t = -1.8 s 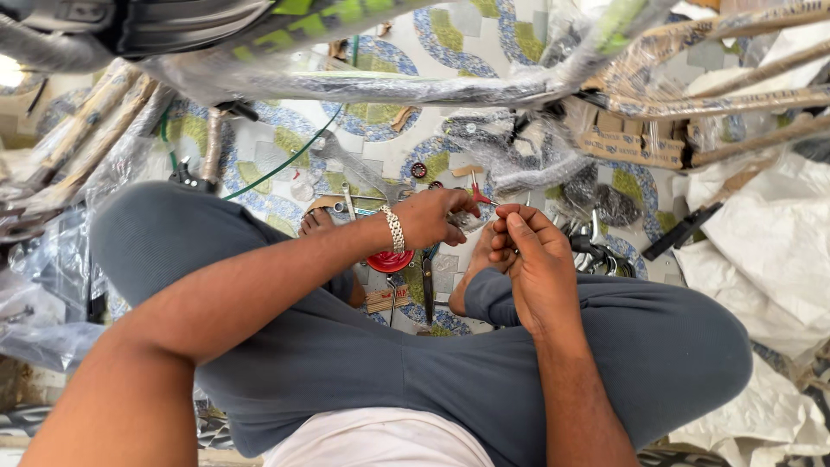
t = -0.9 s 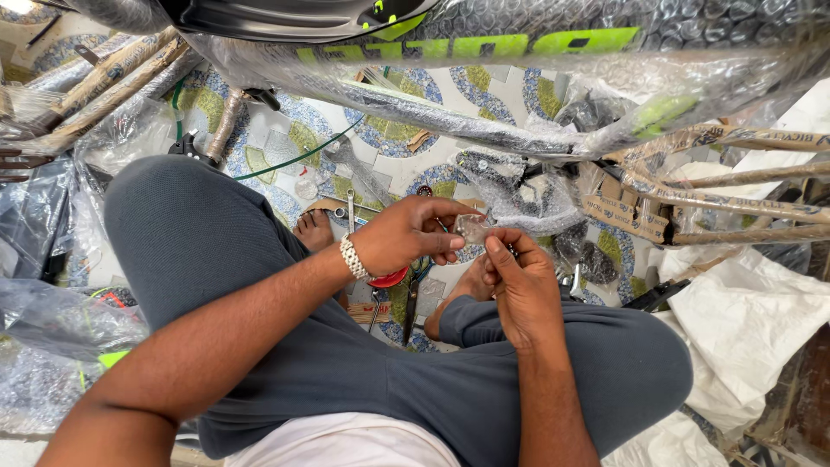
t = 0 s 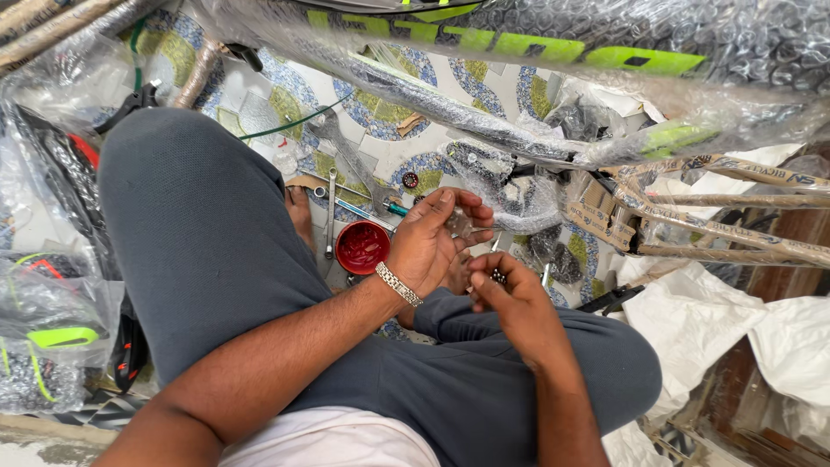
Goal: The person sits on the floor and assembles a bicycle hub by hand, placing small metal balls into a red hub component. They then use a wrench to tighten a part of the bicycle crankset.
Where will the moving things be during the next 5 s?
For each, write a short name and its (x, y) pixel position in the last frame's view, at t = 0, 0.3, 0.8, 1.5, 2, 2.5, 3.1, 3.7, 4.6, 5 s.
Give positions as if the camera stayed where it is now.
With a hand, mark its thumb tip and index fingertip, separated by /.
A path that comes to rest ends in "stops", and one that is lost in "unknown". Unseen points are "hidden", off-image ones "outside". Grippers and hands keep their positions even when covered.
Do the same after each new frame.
small clear plastic bag: (460, 224) (448, 228) (447, 229) (447, 230) (449, 229) (450, 228) (450, 226) (450, 225) (447, 247) (677, 341)
caged ball bearing ring: (497, 275) (489, 263) (477, 232) (469, 232) (472, 232) (467, 232) (469, 233) (464, 230) (445, 253) (672, 343)
left hand: (447, 192)/(468, 202) (445, 198)/(457, 214) (444, 202)/(454, 214) (446, 203)/(458, 215) (447, 204)/(459, 217) (448, 201)/(459, 213) (448, 201)/(460, 213) (450, 200)/(463, 214) (412, 234)/(431, 231) (351, 249)/(363, 236)
right hand: (476, 275)/(471, 268) (476, 269)/(473, 263) (464, 235)/(463, 222) (459, 235)/(458, 222) (461, 235)/(461, 222) (462, 235)/(458, 223) (461, 234)/(458, 222) (460, 232)/(457, 219) (451, 258)/(465, 228) (663, 350)/(698, 345)

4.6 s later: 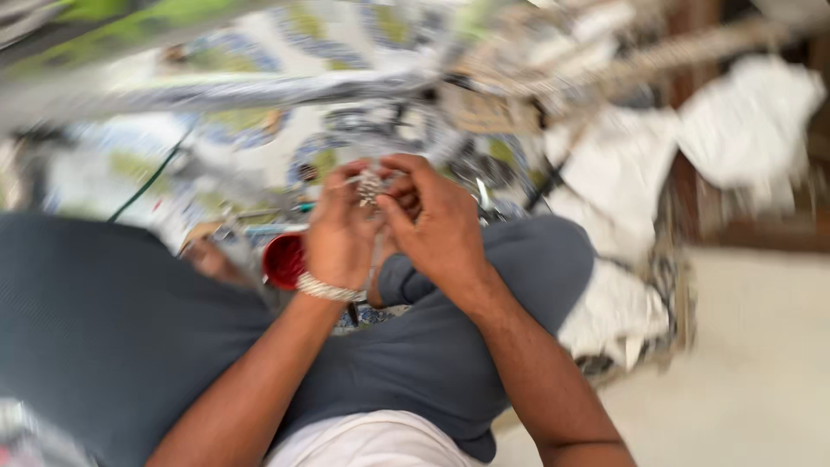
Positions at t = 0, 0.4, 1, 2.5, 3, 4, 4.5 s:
small clear plastic bag: (370, 184) (649, 229) (529, 322) (532, 313) (530, 321) stops
caged ball bearing ring: (370, 192) (648, 234) (531, 326) (535, 316) (541, 327) hidden hidden
pinkish-brown rag: hidden hidden (542, 280) (542, 280) (511, 276) outside (745, 289)
left hand: (333, 178)/(359, 168) (261, 212)/(280, 193) (380, 222)/(359, 204) (354, 190)/(333, 165) (394, 157)/(374, 139) (742, 328)/(773, 214) (606, 353)/(637, 325)
right hand: (380, 197)/(387, 156) (640, 243)/(677, 230) (517, 318)/(528, 318) (519, 319)/(534, 327) (478, 291)/(500, 281) outside (751, 346)/(738, 308)

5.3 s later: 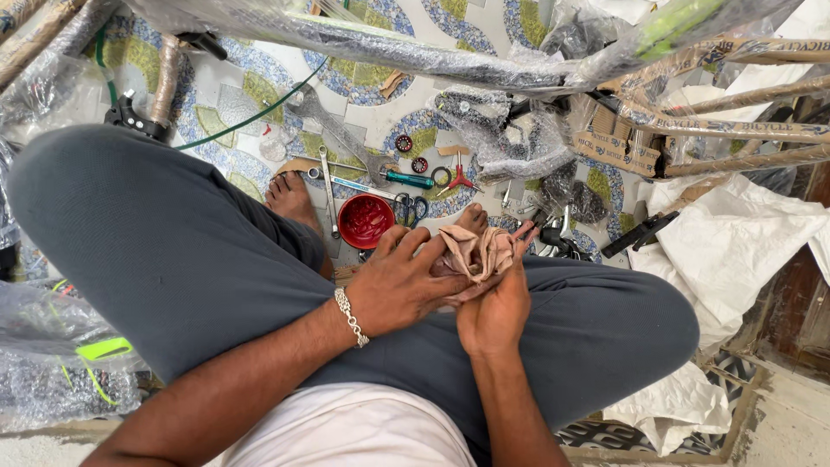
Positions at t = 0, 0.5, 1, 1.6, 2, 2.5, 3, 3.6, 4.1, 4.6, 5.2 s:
pinkish-brown rag: (477, 257) (409, 248) (428, 291) (413, 263) (411, 280) hidden hidden hidden hidden hidden hidden
black bearing cup with red grease: (403, 143) (403, 143) (403, 143) (403, 143) (403, 143) (403, 143) (406, 134) (418, 144) (429, 154) (592, 149) (621, 211)
silver metal bracket with ring: (543, 285) (543, 285) (543, 285) (543, 285) (543, 285) (543, 285) (543, 285) (562, 283) (589, 288) outside (770, 140)
left hand: (444, 298)/(472, 279) (429, 273)/(423, 253) (442, 275)/(453, 252) (428, 260)/(418, 251) (447, 255)/(462, 238) (410, 157)/(425, 136) (395, 150)/(408, 140) (395, 155)/(400, 148) (418, 166)/(427, 143) (568, 172)/(583, 122) (580, 241)/(618, 181)
right hand: (518, 253)/(494, 226) (436, 270)/(414, 249) (452, 270)/(431, 272) (433, 269)/(433, 259) (440, 260)/(412, 254) (535, 298)/(537, 288) (483, 296)/(491, 296) (501, 292)/(509, 294) (571, 305)/(559, 306) (685, 299)/(720, 307) (500, 251)/(512, 239)

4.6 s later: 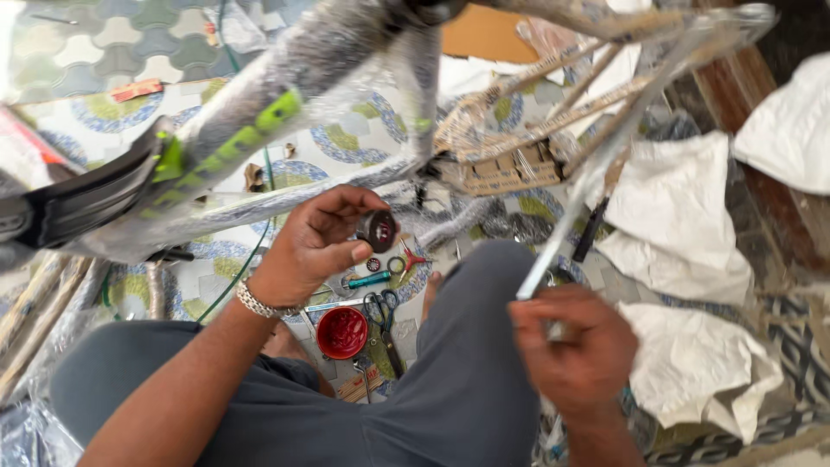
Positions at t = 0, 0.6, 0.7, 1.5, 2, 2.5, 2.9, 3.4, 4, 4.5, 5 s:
black bearing cup with red grease: (377, 231) (417, 263) (412, 258) (443, 271) (452, 258) (481, 257) (500, 215) (504, 195) (500, 178) (509, 117) (499, 55)
silver metal bracket with ring: (590, 175) (405, 206) (400, 206) (373, 204) (394, 228) (422, 253) (438, 227) (432, 218) (470, 17) (475, 23) (477, 6)
left hand: (371, 252)/(382, 210) (391, 299)/(402, 245) (388, 294)/(398, 240) (382, 306)/(392, 213) (366, 290)/(386, 256) (379, 300)/(406, 277) (408, 282)/(427, 249) (405, 241)/(406, 224) (434, 53)/outside (431, 48)/outside (430, 37)/(438, 6)
right hand: (517, 307)/(540, 303) (372, 326)/(372, 314) (365, 357)/(380, 314) (412, 298)/(437, 253) (433, 290)/(452, 238) (479, 295)/(478, 235) (503, 259)/(502, 199) (506, 240)/(512, 182) (503, 206)/(513, 170) (473, 132)/(526, 91) (452, 63)/(510, 28)

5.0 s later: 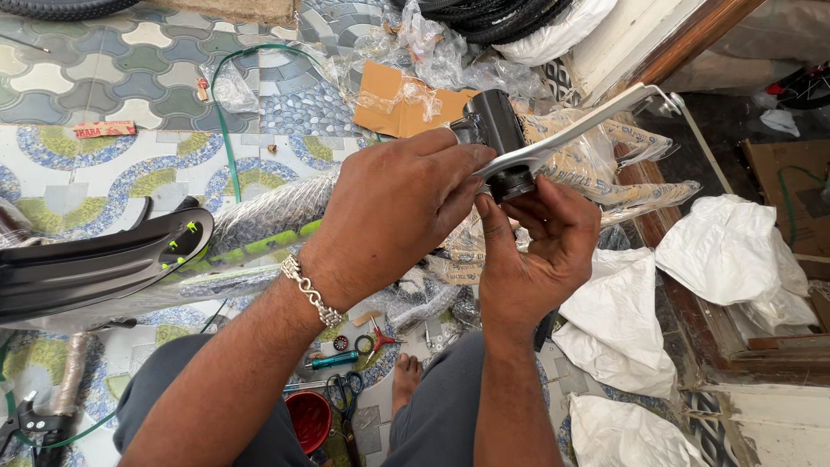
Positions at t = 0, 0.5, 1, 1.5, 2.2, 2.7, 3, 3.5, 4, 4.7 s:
black bearing cup with red grease: (510, 182) (505, 182) (500, 183) (496, 179) (484, 180) (480, 180) (479, 181) (482, 181) (481, 178) (475, 176)
silver metal bracket with ring: (512, 160) (502, 159) (497, 163) (491, 159) (478, 159) stops
left hand: (478, 190)/(483, 162) (470, 189)/(472, 162) (464, 190)/(471, 163) (452, 184)/(461, 162) (442, 182)/(451, 165) (434, 191)/(446, 161) (432, 192)/(443, 164) (431, 190)/(443, 162) (432, 189)/(441, 163) (430, 189)/(440, 173)
right hand: (483, 200)/(543, 182) (479, 196)/(526, 178) (474, 194)/(519, 174) (478, 192)/(516, 174) (490, 176)/(510, 180) (494, 173)/(500, 184) (490, 174)/(505, 181) (465, 186)/(500, 178) (465, 185)/(500, 171) (460, 189)/(496, 167)

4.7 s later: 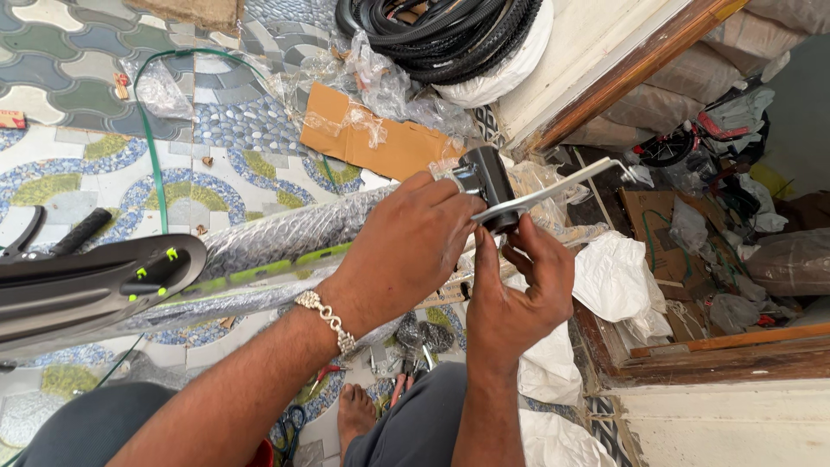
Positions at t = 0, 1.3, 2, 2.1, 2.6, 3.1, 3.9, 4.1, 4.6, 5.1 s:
silver metal bracket with ring: (506, 208) (506, 205) (508, 212) (508, 211) (508, 209) (509, 212) (511, 218) (508, 219) (519, 218) (507, 215)
left hand: (464, 232)/(473, 218) (457, 244)/(473, 216) (459, 246)/(475, 220) (458, 245)/(477, 220) (458, 240)/(475, 216) (461, 241)/(476, 220) (460, 252)/(477, 225) (461, 247)/(475, 226) (467, 248)/(470, 230) (452, 244)/(469, 215)
right hand: (484, 232)/(521, 216) (485, 236)/(520, 221) (485, 242)/(515, 222) (484, 243)/(524, 222) (504, 238)/(525, 215) (505, 241)/(513, 220) (514, 240)/(522, 236) (515, 237)/(520, 236) (505, 233)/(524, 231) (480, 240)/(511, 221)

